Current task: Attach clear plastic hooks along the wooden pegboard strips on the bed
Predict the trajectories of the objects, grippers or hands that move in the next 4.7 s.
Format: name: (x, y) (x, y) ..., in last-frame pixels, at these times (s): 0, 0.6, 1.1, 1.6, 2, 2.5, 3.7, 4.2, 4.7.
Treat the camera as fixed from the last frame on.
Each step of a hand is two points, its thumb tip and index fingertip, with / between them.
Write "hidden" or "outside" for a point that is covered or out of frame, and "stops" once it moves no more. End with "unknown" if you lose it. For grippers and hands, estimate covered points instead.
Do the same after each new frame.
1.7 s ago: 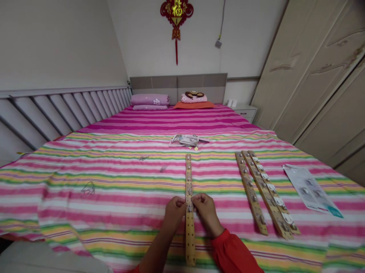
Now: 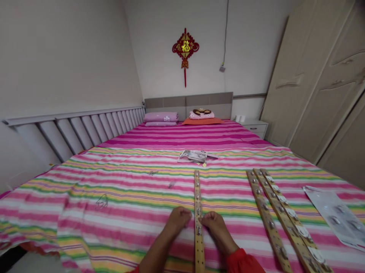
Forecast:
clear plastic hook: (172, 185) (171, 184) (173, 199) (183, 237) (194, 257) (199, 265) (199, 254) stops
left hand: (191, 214)/(190, 214) (169, 185)/(169, 186) (172, 200)/(172, 200) (184, 232)/(177, 241) (194, 247)/(188, 258) (195, 252)/(191, 256) (196, 243)/(193, 242) (196, 238)/(194, 242) (201, 234)/(194, 246)

